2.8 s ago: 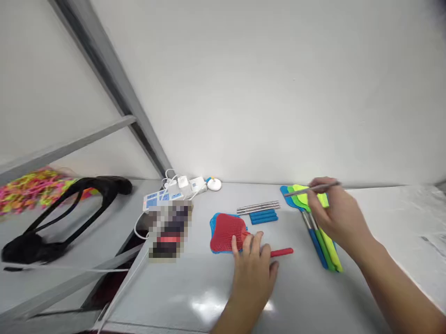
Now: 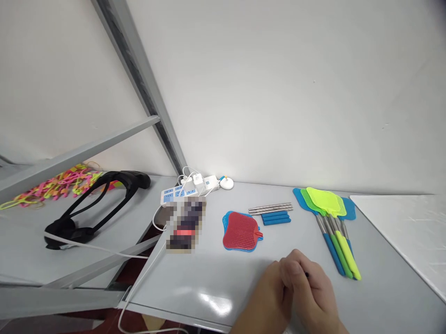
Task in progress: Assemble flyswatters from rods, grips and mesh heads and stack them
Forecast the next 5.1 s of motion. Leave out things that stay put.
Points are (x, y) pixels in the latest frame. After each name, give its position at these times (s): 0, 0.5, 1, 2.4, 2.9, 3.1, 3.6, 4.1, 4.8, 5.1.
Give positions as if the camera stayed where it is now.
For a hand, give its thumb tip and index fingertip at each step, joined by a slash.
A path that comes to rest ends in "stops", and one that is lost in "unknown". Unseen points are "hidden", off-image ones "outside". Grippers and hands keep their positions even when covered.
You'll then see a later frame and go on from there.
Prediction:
red mesh swatter head: (241, 231) (241, 231) (241, 231) (239, 232) (266, 210) (303, 195) (313, 194) (316, 195) (311, 191) (310, 192)
red handle grip: hidden hidden hidden (217, 228) (249, 180) (248, 202) (251, 213) (249, 211) (246, 212) (250, 212)
telescopic metal rod: hidden hidden hidden (227, 200) (266, 157) (266, 191) (269, 207) (267, 205) (264, 205) (267, 208)
right hand: (288, 264)/(292, 289) (282, 269)/(286, 289) (286, 256)/(265, 238) (239, 247)/(233, 237) (279, 209)/(275, 206) (326, 188)/(320, 192) (324, 202)/(322, 195) (327, 206)/(328, 198) (316, 206)/(306, 205) (313, 205)/(303, 204)

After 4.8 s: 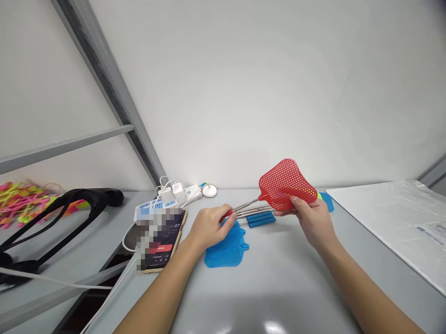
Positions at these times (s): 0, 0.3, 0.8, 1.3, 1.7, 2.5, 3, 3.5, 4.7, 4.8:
red mesh swatter head: (286, 184) (285, 184) (286, 187) (288, 186) (289, 186) (303, 186) (300, 192) (296, 192) (300, 188) (286, 193)
red handle grip: (227, 214) (232, 215) (233, 215) (231, 214) (232, 214) hidden hidden hidden (262, 273) (259, 290)
telescopic metal rod: (245, 205) (249, 207) (250, 208) (249, 205) (249, 206) (262, 217) (258, 210) (258, 212) (282, 216) (273, 224)
left hand: (233, 215)/(231, 219) (237, 216)/(234, 221) (237, 217)/(234, 220) (237, 215)/(233, 220) (237, 216)/(234, 220) (252, 222)/(251, 243) (248, 219)/(244, 225) (250, 222)/(246, 226) (286, 217)/(290, 231) (279, 224)/(285, 236)
right hand: (291, 195)/(283, 198) (288, 195)/(280, 198) (289, 194)/(283, 196) (291, 194)/(286, 196) (292, 195)/(288, 197) (285, 200)/(286, 217) (279, 200)/(275, 212) (275, 201)/(271, 212) (279, 199)/(288, 214) (269, 208)/(281, 221)

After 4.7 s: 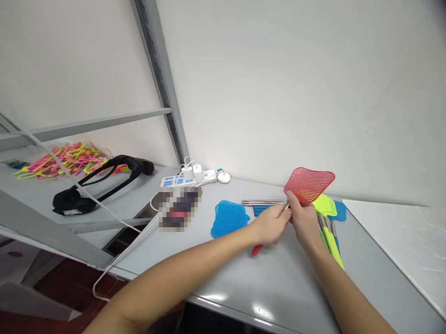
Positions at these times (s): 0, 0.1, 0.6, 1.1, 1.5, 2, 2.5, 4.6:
red mesh swatter head: (309, 184) (294, 186) (320, 188) (353, 191) (375, 201) (424, 193) outside hidden
red handle grip: (257, 250) (252, 261) (232, 231) (215, 206) (218, 216) (209, 189) (217, 199) (215, 204)
telescopic metal rod: (286, 208) (275, 213) (271, 210) (282, 199) (294, 209) (297, 193) (322, 219) (366, 238)
left hand: (290, 209)/(291, 222) (281, 213)/(286, 226) (264, 216)/(258, 216) (258, 205)/(248, 209) (262, 214)/(260, 215) (249, 194)/(244, 197) (263, 211)/(255, 212) (266, 222)/(253, 215)
right hand: (286, 192)/(292, 207) (275, 198)/(285, 212) unknown

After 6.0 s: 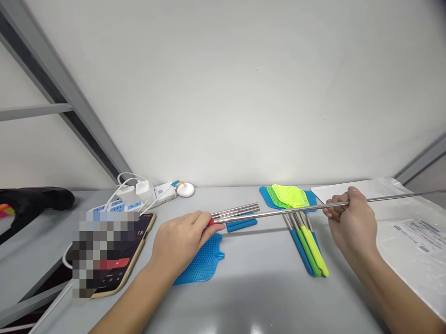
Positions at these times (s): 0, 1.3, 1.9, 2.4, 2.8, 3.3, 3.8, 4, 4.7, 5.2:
red mesh swatter head: hidden hidden hidden (431, 210) (406, 208) (374, 263) (347, 247) (330, 222) (331, 233) (329, 227)
red handle grip: (210, 223) hidden (244, 256) (210, 229) (204, 230) (222, 241) (241, 253) (249, 258) (250, 269) (244, 270)
telescopic metal rod: (324, 206) (347, 234) (343, 249) (302, 220) (289, 219) (277, 267) (268, 257) (271, 247) (276, 255) (276, 252)
left hand: (220, 224)/(204, 227) (264, 266)/(242, 273) (255, 258)/(238, 264) (224, 227)/(203, 239) (224, 225)/(203, 242) (270, 276)/(247, 279) (262, 265)/(240, 272) (252, 261)/(245, 267) (246, 243)/(250, 260) (263, 264)/(251, 278)
right hand: (346, 188)/(349, 206) (298, 224)/(298, 253) (301, 231)/(301, 260) (369, 196)/(348, 218) (364, 200)/(330, 188) (298, 247)/(264, 241) (291, 238)/(260, 226) (309, 222)/(279, 214) (302, 229)/(271, 225) (302, 225)/(270, 220)

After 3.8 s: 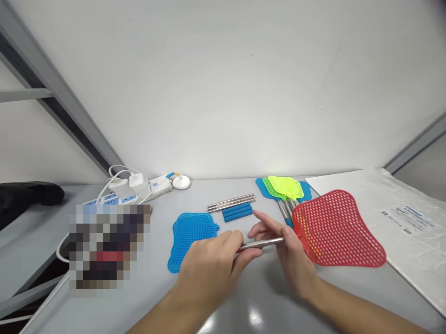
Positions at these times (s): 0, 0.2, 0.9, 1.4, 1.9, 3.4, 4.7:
red mesh swatter head: (337, 229) (322, 207) (323, 218) (322, 213) (296, 183) (275, 185) (280, 185)
red handle grip: (237, 241) (245, 246) (248, 252) (242, 255) (249, 267) (308, 249) (309, 243)
telescopic metal rod: (263, 243) (267, 233) (271, 241) (271, 238) (265, 231) (287, 205) (293, 208)
left hand: (257, 250)/(237, 258) (248, 248)/(242, 254) (242, 230)/(247, 247) (259, 249)/(247, 263) (253, 239)/(264, 264) (248, 256)/(258, 252) (247, 251)/(257, 248)
right hand: (285, 224)/(256, 215) (302, 209)/(275, 203) (296, 215)/(266, 213) (296, 212)/(265, 209) (257, 245)/(240, 235) (291, 212)/(285, 203) (296, 205)/(290, 200)

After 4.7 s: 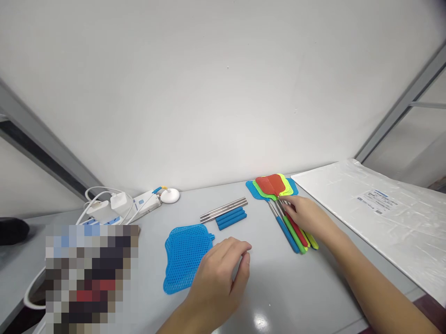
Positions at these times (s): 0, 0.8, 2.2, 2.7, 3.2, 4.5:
blue handle grip: (233, 222) (232, 225) (234, 251) (239, 251) (240, 259) (247, 246)
telescopic metal rod: (223, 207) (213, 215) (279, 206) (279, 217) (273, 220) (256, 221)
left hand: (244, 258)/(254, 252) (238, 249)/(235, 229) (241, 250)/(238, 261) (244, 250)/(244, 258) (248, 259)/(247, 271) (228, 255)/(229, 223)
right hand: (285, 203)/(279, 199) (222, 204)/(222, 209) (283, 203)/(284, 201) (277, 214)/(279, 214) (269, 223)/(270, 222) (250, 231)/(246, 238)

